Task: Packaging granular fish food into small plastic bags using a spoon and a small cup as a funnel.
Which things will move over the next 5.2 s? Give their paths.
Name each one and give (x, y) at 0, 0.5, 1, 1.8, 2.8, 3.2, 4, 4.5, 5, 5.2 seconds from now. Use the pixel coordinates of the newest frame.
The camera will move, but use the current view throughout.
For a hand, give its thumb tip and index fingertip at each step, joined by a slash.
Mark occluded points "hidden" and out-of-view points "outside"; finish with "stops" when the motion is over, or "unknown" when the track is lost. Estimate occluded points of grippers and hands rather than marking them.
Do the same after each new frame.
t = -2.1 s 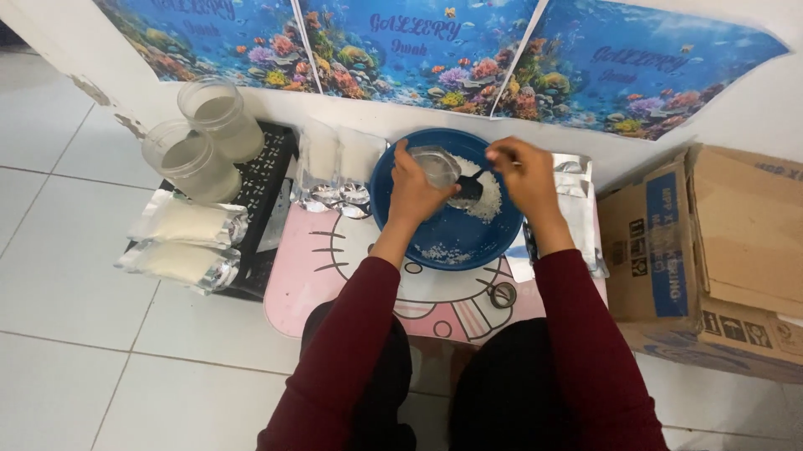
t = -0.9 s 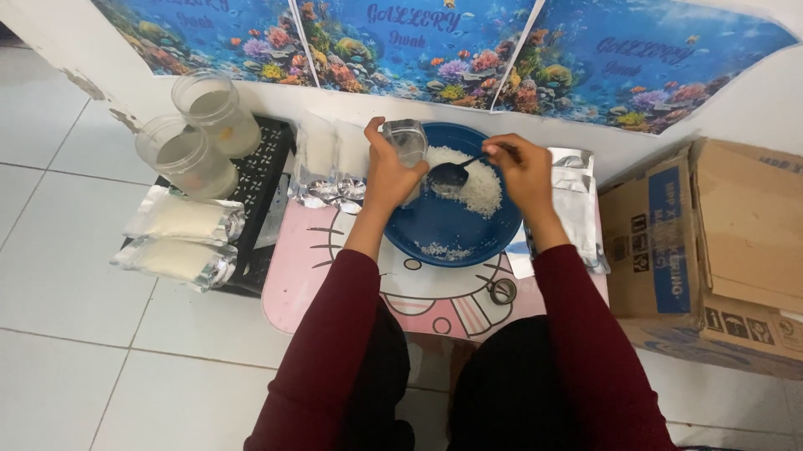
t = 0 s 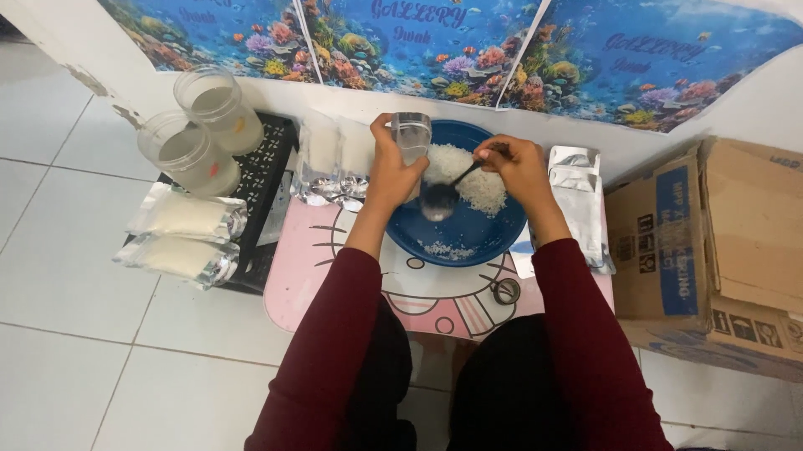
clear plastic pouch: (412, 145) (420, 156) (425, 158) (422, 158) (433, 159) (451, 163) (443, 163) (426, 158) stops
metal spoon: (460, 179) (471, 187) (492, 198) (455, 203) (536, 153) (535, 135) (516, 124) (471, 196) (458, 209) (458, 194)
left hand: (420, 159)/(390, 113) (427, 169)/(405, 126) (429, 173)/(409, 127) (428, 173)/(405, 129) (446, 180)/(417, 130) (459, 185)/(442, 132) (459, 195)/(414, 142) (440, 182)/(400, 137) (432, 175)/(403, 138) (432, 176)/(402, 138)
right hand: (480, 151)/(476, 150) (496, 157)/(493, 154) (509, 158)/(507, 158) (480, 163)/(478, 164) (619, 130)/(605, 137) (617, 105)/(608, 109) (580, 118)/(572, 120) (478, 173)/(474, 169) (465, 181)/(464, 178) (471, 173)/(470, 168)

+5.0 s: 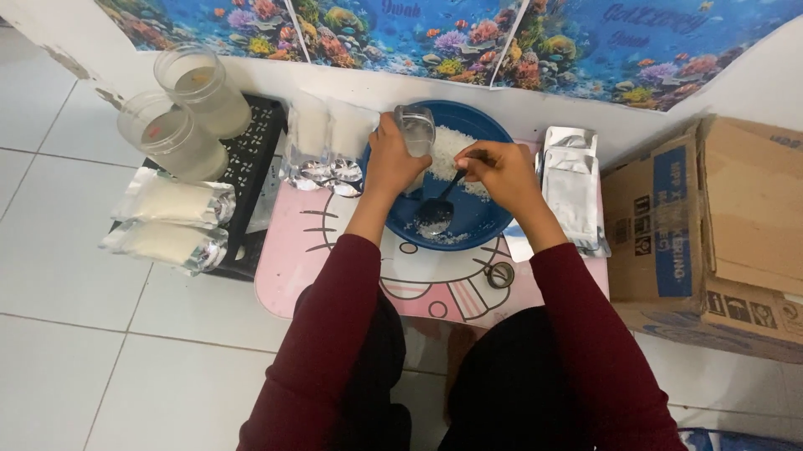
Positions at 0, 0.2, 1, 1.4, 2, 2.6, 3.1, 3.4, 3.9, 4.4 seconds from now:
clear plastic pouch: (417, 138) (416, 138) (413, 139) (414, 137) (420, 142) (447, 144) (441, 140) (430, 139) (427, 140) (417, 137)
metal spoon: (450, 192) (451, 177) (480, 195) (468, 192) (507, 181) (528, 116) (488, 117) (537, 141) (474, 181) (466, 188)
left hand: (425, 157)/(394, 119) (424, 159)/(393, 119) (420, 157)/(391, 120) (423, 158)/(393, 121) (429, 161)/(399, 122) (452, 169)/(428, 123) (449, 165)/(416, 121) (442, 166)/(406, 120) (435, 166)/(405, 123) (425, 160)/(396, 121)
right hand: (458, 163)/(457, 160) (464, 154)/(463, 150) (512, 168)/(506, 166) (506, 151)/(498, 153) (573, 152)/(563, 154) (607, 94)/(595, 93) (529, 101)/(520, 104) (611, 97)/(597, 99) (494, 138)/(487, 141) (491, 143)/(488, 145)

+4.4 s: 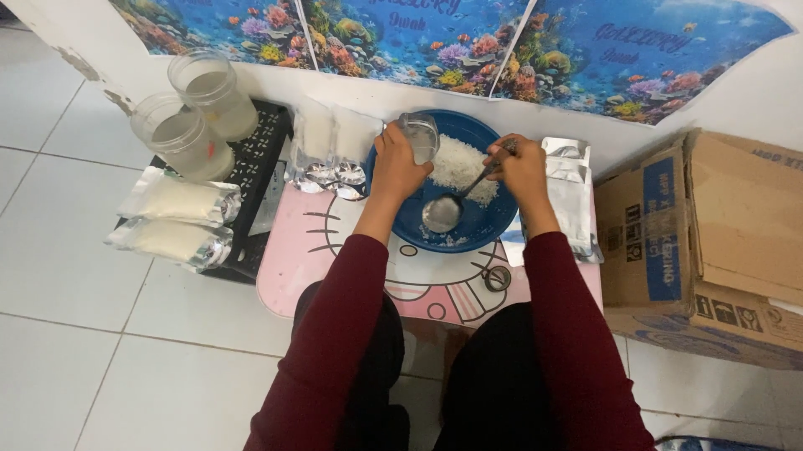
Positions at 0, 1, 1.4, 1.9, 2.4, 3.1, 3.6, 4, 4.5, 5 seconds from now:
clear plastic pouch: (420, 142) (421, 141) (422, 143) (432, 145) (455, 149) (429, 169) (437, 172) (445, 171) (438, 173) (436, 172)
metal spoon: (467, 190) (477, 196) (464, 200) (540, 141) (485, 131) (481, 133) (470, 133) (465, 134) (475, 128) (474, 135)
left hand: (427, 163)/(400, 126) (426, 162)/(400, 124) (428, 164)/(400, 125) (435, 170)/(411, 128) (455, 175)/(431, 128) (436, 154)/(426, 134) (442, 152)/(434, 138) (444, 150)/(432, 136) (440, 155)/(435, 136) (436, 158)/(436, 141)
right hand: (492, 148)/(489, 149) (512, 155)/(506, 161) (510, 150)/(500, 161) (634, 132)/(610, 134) (502, 113)/(500, 119) (531, 106)/(516, 116) (508, 113)/(498, 119) (488, 119)/(485, 123) (508, 108)/(503, 114) (514, 102)/(506, 113)

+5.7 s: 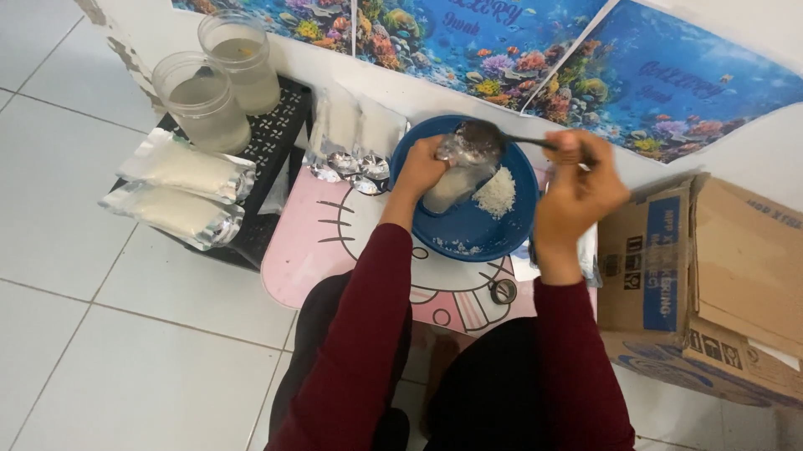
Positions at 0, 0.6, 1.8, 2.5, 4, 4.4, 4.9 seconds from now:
metal spoon: (517, 140) (510, 143) (510, 193) (481, 208) (481, 208) (482, 202) (479, 212)
left hand: (457, 161)/(456, 146) (440, 142)/(446, 135) (429, 142)/(439, 130) (432, 135)/(436, 137) (448, 152)/(456, 151) (427, 145)/(434, 141) (432, 154)/(436, 149)
right hand: (571, 128)/(555, 136) (553, 122)/(539, 135) (548, 151)/(546, 156) (488, 156)/(484, 157) (484, 136)/(485, 135) (496, 164)/(501, 160) (513, 120)/(485, 129)

